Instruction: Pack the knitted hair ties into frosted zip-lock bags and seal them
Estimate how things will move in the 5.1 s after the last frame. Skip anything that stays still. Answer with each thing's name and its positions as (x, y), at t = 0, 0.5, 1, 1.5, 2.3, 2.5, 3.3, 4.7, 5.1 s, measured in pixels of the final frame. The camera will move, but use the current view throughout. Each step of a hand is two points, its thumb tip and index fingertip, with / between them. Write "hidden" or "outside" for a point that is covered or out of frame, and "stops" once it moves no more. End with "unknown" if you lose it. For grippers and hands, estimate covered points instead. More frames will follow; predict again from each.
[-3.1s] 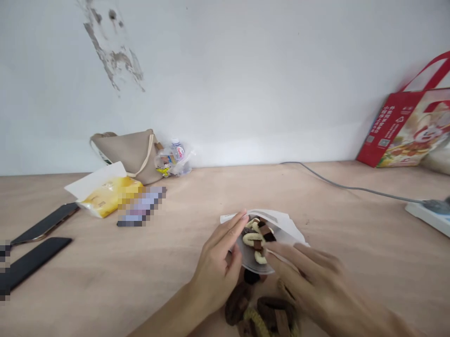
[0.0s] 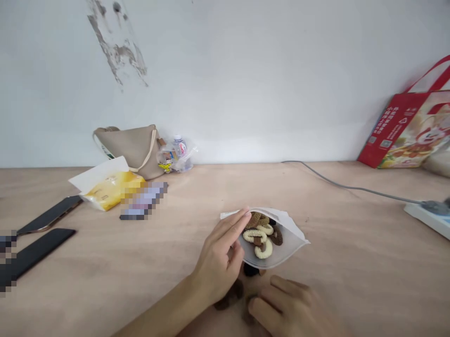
frosted zip-lock bag: (266, 238) (266, 239) (261, 235) (251, 182) (262, 234) (270, 240) (267, 237) (266, 244) (268, 247)
tan knitted hair tie: (252, 309) (272, 229) stops
dark brown knitted hair tie: (230, 295) (230, 295) (246, 248) hidden hidden hidden hidden hidden hidden
brown knitted hair tie: hidden hidden hidden hidden hidden hidden outside (303, 251) (250, 254)
black knitted hair tie: (251, 270) (251, 270) (251, 270) (251, 270) (286, 275) (292, 275) (256, 232) (256, 232) hidden
black knitted hair tie: hidden hidden (284, 226) (283, 231) hidden hidden (319, 285) (245, 241) hidden
black knitted hair tie: hidden hidden hidden (312, 299) (312, 299) (312, 299) (312, 299) (312, 299) (308, 283)
left hand: (235, 240)/(254, 214) (234, 238)/(253, 212) (229, 230)/(245, 203) (229, 181)/(234, 162) (228, 234)/(240, 203) (235, 240)/(247, 208) (237, 235)/(242, 202) (231, 249)/(249, 210) (228, 252)/(249, 212)
right hand: (255, 305)/(263, 323) (262, 294)/(259, 314) (260, 272)/(247, 272) (274, 240)/(269, 216) unknown

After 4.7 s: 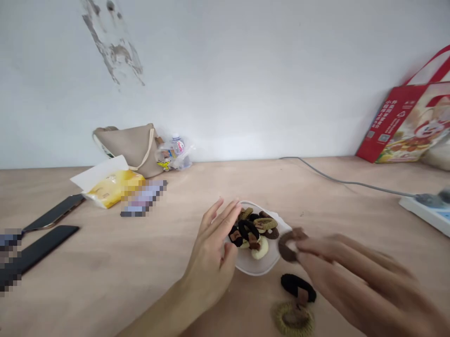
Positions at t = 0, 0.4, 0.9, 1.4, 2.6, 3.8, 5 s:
frosted zip-lock bag: (257, 239) (258, 241) (257, 243) (258, 240) (248, 238) (278, 282) (264, 238)
brown knitted hair tie: (291, 244) (241, 248) hidden hidden hidden hidden hidden
black knitted hair tie: (298, 287) (299, 276) (242, 236) (242, 236) hidden hidden hidden
left hand: (224, 243)/(241, 207) (222, 247)/(241, 209) (222, 248)/(240, 209) (222, 248)/(240, 207) (218, 222)/(221, 230) (280, 305)/(278, 256) (274, 256)/(259, 213)
right hand: (327, 292)/(297, 272) (322, 291)/(304, 292) (282, 269)/(266, 269) unknown

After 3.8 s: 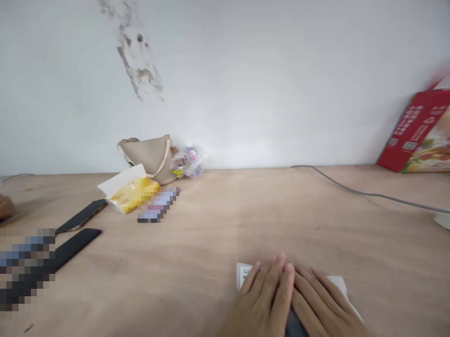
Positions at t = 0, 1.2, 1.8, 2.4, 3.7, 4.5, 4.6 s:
frosted zip-lock bag: (295, 298) (278, 249) (284, 244) (267, 243) (269, 229) (283, 243) (280, 242)
left hand: (298, 324)/(295, 270) (289, 268)/(272, 221) (290, 263)/(282, 227) (329, 284)/(329, 284) (240, 211)/(238, 214) (244, 238)/(244, 248) (244, 236)/(245, 239)
right hand: (295, 313)/(275, 280) (274, 290)/(270, 223) (317, 240)/(309, 228) (314, 255)/(301, 246) (302, 234)/(305, 252) (329, 240)/(319, 243) (332, 240)/(320, 241)

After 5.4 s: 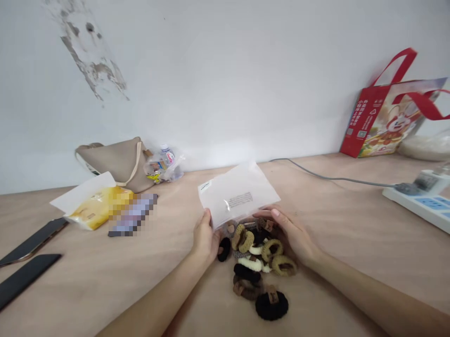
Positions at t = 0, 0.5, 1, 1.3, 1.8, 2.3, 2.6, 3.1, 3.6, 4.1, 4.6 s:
frosted zip-lock bag: (238, 195) (241, 198) (249, 223) (245, 228) (240, 218) (239, 220) (243, 225) (248, 230) stops
dark brown knitted hair tie: hidden hidden hidden hidden (279, 266) (279, 266) (280, 262) (236, 233) hidden hidden hidden
brown knitted hair tie: hidden hidden hidden hidden hidden hidden hidden (289, 296) (291, 262) (270, 247) (233, 224)
left hand: (210, 208)/(215, 205) (222, 205)/(228, 206) (228, 227)/(234, 228) (219, 231)/(222, 237) (228, 245)/(227, 233) (215, 238)/(231, 228) (215, 237)/(227, 217) (219, 243)/(235, 217) (212, 242)/(233, 217) stops
right hand: (271, 210)/(257, 212) (254, 222)/(243, 223) (261, 258)/(244, 259) (268, 266)/(252, 258) (271, 245)/(264, 239) (284, 244)/(272, 238) (295, 268)/(284, 272) (280, 264)/(272, 270) (294, 259)/(289, 258) (283, 255)/(271, 257) (316, 303)/(307, 319)

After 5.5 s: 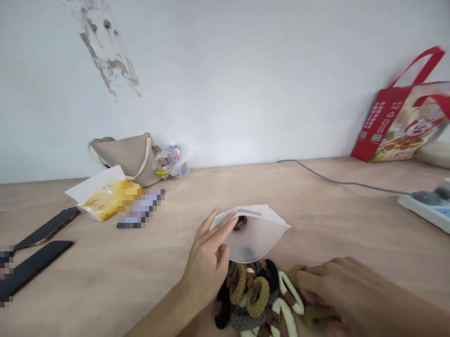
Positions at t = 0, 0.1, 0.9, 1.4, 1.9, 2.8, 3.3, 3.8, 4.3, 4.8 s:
frosted zip-lock bag: (253, 232) (253, 232) (253, 234) (255, 234) (259, 235) (257, 233) (257, 233) (261, 240) stops
cream knitted hair tie: (290, 292) (290, 292) (290, 292) (290, 292) (290, 292) (290, 292) (308, 311) (241, 253) stops
olive knitted hair tie: (299, 279) (298, 278) (289, 267) (281, 267) (274, 256) (247, 241) (247, 241) hidden hidden hidden
olive knitted hair tie: (320, 316) (320, 316) hidden hidden hidden (273, 237) (243, 228) hidden hidden hidden
tan knitted hair tie: (257, 297) (257, 297) (257, 297) (257, 297) (257, 297) (257, 297) (257, 297) (257, 297) (274, 313) (268, 262)
black knitted hair tie: (271, 275) (271, 275) (271, 275) (271, 275) (271, 275) (271, 275) (271, 275) (279, 286) hidden hidden
grey knitted hair tie: (256, 263) (256, 263) (256, 263) (256, 263) (256, 263) (256, 263) (256, 263) (256, 263) (256, 263) (275, 290)
left hand: (217, 242)/(240, 217) (218, 244)/(240, 217) (220, 244)/(238, 214) (221, 250)/(242, 219) (228, 259)/(253, 226) (226, 249)/(245, 219) (225, 247)/(244, 218) (227, 253)/(249, 221) stops
right hand: (331, 317)/(316, 315) (331, 306)/(320, 307) (295, 259)/(296, 271) (290, 260)/(288, 273) (280, 254)/(278, 261) (287, 270)/(278, 260) (327, 322)/(331, 336) (294, 295)/(282, 300) (292, 305)/(279, 312) (289, 284)/(272, 272)

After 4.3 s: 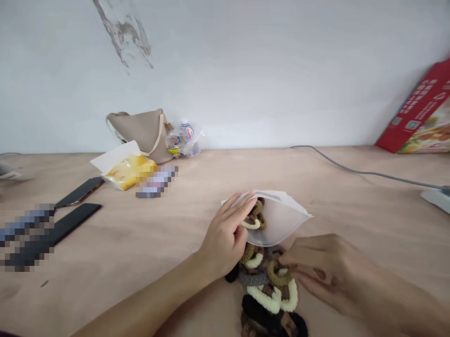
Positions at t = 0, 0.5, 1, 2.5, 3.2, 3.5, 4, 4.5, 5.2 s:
cream knitted hair tie: (288, 293) (288, 293) (288, 293) (287, 294) (276, 255) (282, 284) (267, 221) (261, 210) (261, 210)
cream knitted hair tie: (264, 299) (264, 299) (264, 299) (264, 299) (264, 299) (264, 299) (264, 299) (264, 299) (255, 294)
tan knitted hair tie: (279, 272) (275, 233) (273, 205) hidden hidden hidden hidden hidden hidden
grey knitted hair tie: (275, 252) (280, 256) (286, 233) (271, 208) stops
right hand: (294, 270)/(282, 273) (294, 252)/(278, 241) (301, 253)/(286, 238) (303, 297)/(288, 313) (302, 253)/(273, 235) (303, 290)/(284, 296) (304, 255)/(276, 238) unknown

